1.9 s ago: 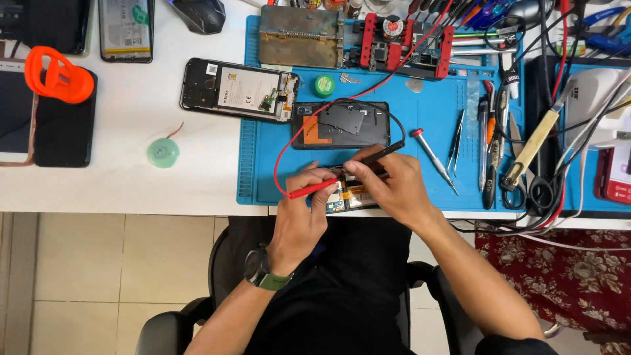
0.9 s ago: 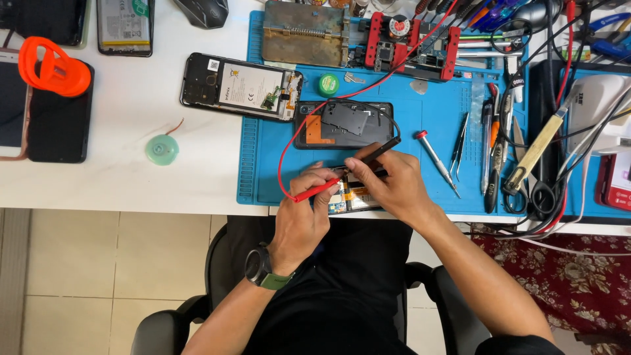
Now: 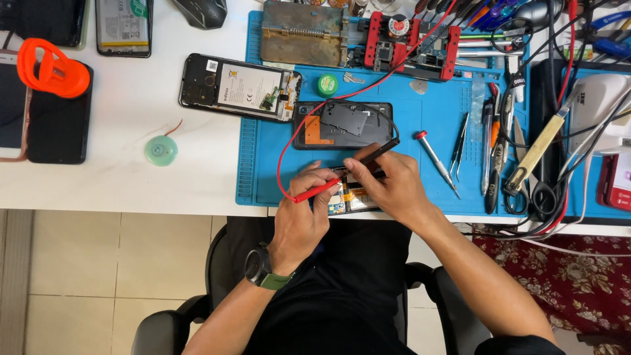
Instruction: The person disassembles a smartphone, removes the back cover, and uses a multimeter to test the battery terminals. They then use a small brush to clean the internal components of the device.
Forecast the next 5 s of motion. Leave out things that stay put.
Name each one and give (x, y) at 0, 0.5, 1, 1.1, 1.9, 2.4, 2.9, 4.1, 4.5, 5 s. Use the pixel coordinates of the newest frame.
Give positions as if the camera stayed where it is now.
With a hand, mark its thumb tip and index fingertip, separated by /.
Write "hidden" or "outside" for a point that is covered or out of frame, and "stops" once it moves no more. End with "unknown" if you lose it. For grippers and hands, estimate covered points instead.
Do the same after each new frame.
opened smartphone with orange flex cable: (353, 194) (353, 194) (353, 194) (353, 194) (353, 194) (353, 194) (353, 194) (360, 189) (366, 209) (346, 200)
red multimeter probe: (317, 190) (318, 190) (320, 191) (319, 191) (326, 198) (327, 198) (329, 204) (612, 311) hidden hidden
small dark-handled cleaning brush: (498, 156) (498, 156) (498, 156) (498, 156) (498, 156) (498, 156) (498, 156) (498, 156) (498, 156) (510, 119)
left hand: (335, 185)/(324, 183) (335, 184)/(324, 183) (335, 189)/(329, 180) (336, 189)/(329, 181) (341, 194)/(338, 188) (341, 196)/(339, 188) (336, 196)/(339, 187) (332, 220)/(320, 162) (359, 244)/(331, 187) (378, 218)/(329, 151)
right hand: (348, 162)/(352, 164) (348, 162)/(352, 163) (351, 167)/(355, 164) (351, 167)/(355, 166) (351, 167)/(354, 164) (351, 167)/(355, 165) (350, 167)/(354, 166) outside/(622, 296) (508, 268)/(556, 267) (497, 155)/(507, 146)

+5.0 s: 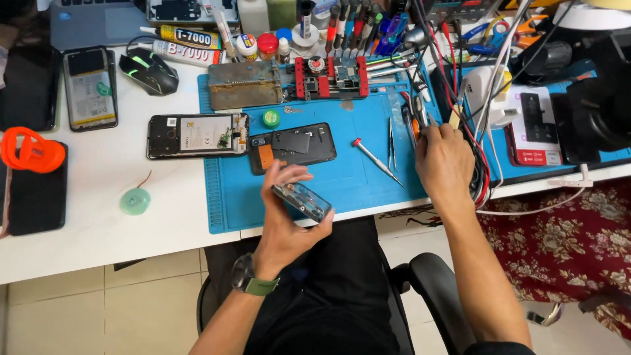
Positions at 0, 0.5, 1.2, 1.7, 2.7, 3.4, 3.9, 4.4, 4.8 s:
opened smartphone with orange flex cable: (302, 201) (208, 188) (127, 218) (104, 229) (79, 259) (107, 187) (248, 196) (264, 192) (258, 182)
small dark-handled cleaning brush: (422, 113) (437, 130) outside outside hidden outside (302, 225) (312, 224) (315, 205)
left hand: (330, 209)/(272, 159) (187, 188)/(218, 149) (95, 221)/(135, 169) (77, 232)/(110, 181) (25, 268)/(77, 217) (53, 180)/(104, 146) (201, 180)/(252, 163) (218, 176)/(267, 156) (211, 167)/(261, 147)
right hand: (422, 143)/(427, 135) (447, 147)/(444, 130) outside outside (249, 8)/outside outside (301, 239)/(302, 212) (316, 228)/(320, 204) (319, 221)/(316, 195)

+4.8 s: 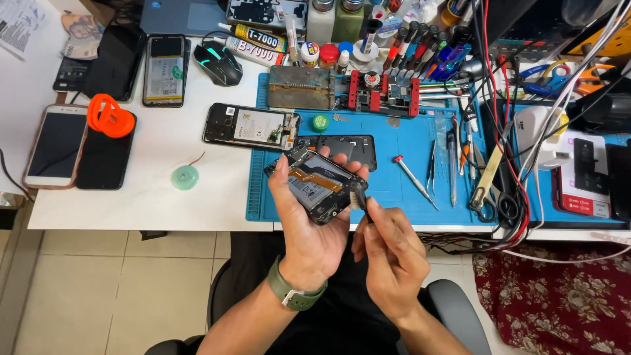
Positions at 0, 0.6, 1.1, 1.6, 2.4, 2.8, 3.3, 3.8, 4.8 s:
opened smartphone with orange flex cable: (317, 183) (311, 181) (305, 183) (302, 193) (293, 195) stops
small dark-handled cleaning brush: (368, 215) (342, 224) (345, 244) (358, 215) (382, 196) (338, 223) (342, 217) (341, 216) (348, 210)
left hand: (280, 162)/(325, 152) (280, 161)/(317, 151) (270, 164)/(312, 150) (266, 176)/(312, 156) (258, 178)/(303, 159) (255, 180)/(303, 158) (255, 181)/(299, 159) (255, 183)/(295, 159) (263, 189)/(297, 163)
right hand: (369, 231)/(373, 205) (349, 232)/(349, 210) (350, 251)/(349, 234) (359, 213)/(360, 203) (381, 204)/(387, 192) (346, 235)/(347, 216) (345, 231)/(346, 209) (340, 237)/(341, 218) (351, 228)/(355, 207)

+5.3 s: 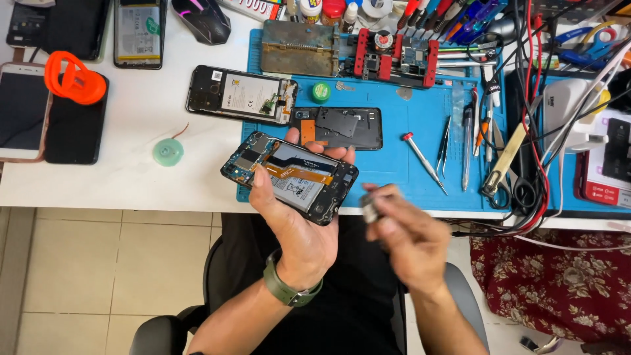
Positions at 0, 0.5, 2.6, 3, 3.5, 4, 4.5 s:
opened smartphone with orange flex cable: (290, 177) (303, 184) (398, 279) (342, 282) (272, 263) (270, 259) (268, 257)
small dark-handled cleaning brush: (375, 217) (483, 150) stops
left hand: (256, 174)/(295, 135) (311, 184)/(307, 131) (389, 292)/(449, 230) (321, 272)/(385, 210) (249, 264)/(298, 191) (260, 254)/(291, 186) (271, 249)/(290, 186)
right hand: (386, 221)/(385, 198) (392, 194)/(388, 166) unknown

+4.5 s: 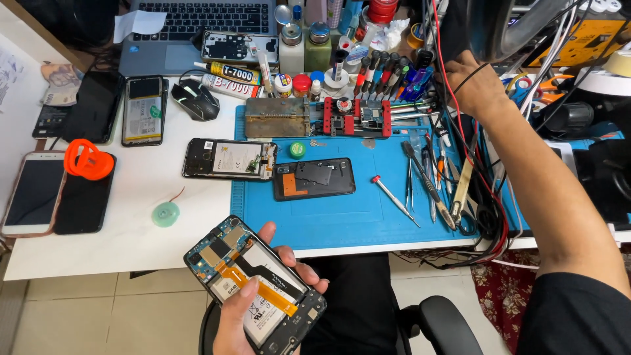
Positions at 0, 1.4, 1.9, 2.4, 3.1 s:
opened smartphone with orange flex cable: (254, 288) (264, 282) (266, 276) (272, 242) (310, 235)
left hand: (256, 278)/(272, 227) (266, 273)/(280, 225) (256, 266)/(281, 219) (264, 253)/(258, 209) (314, 260)/(275, 206)
right hand: (451, 97)/(440, 77) (451, 93)/(461, 72) (457, 88)/(467, 76) (497, 73)/(492, 57) (480, 62)/(487, 54)

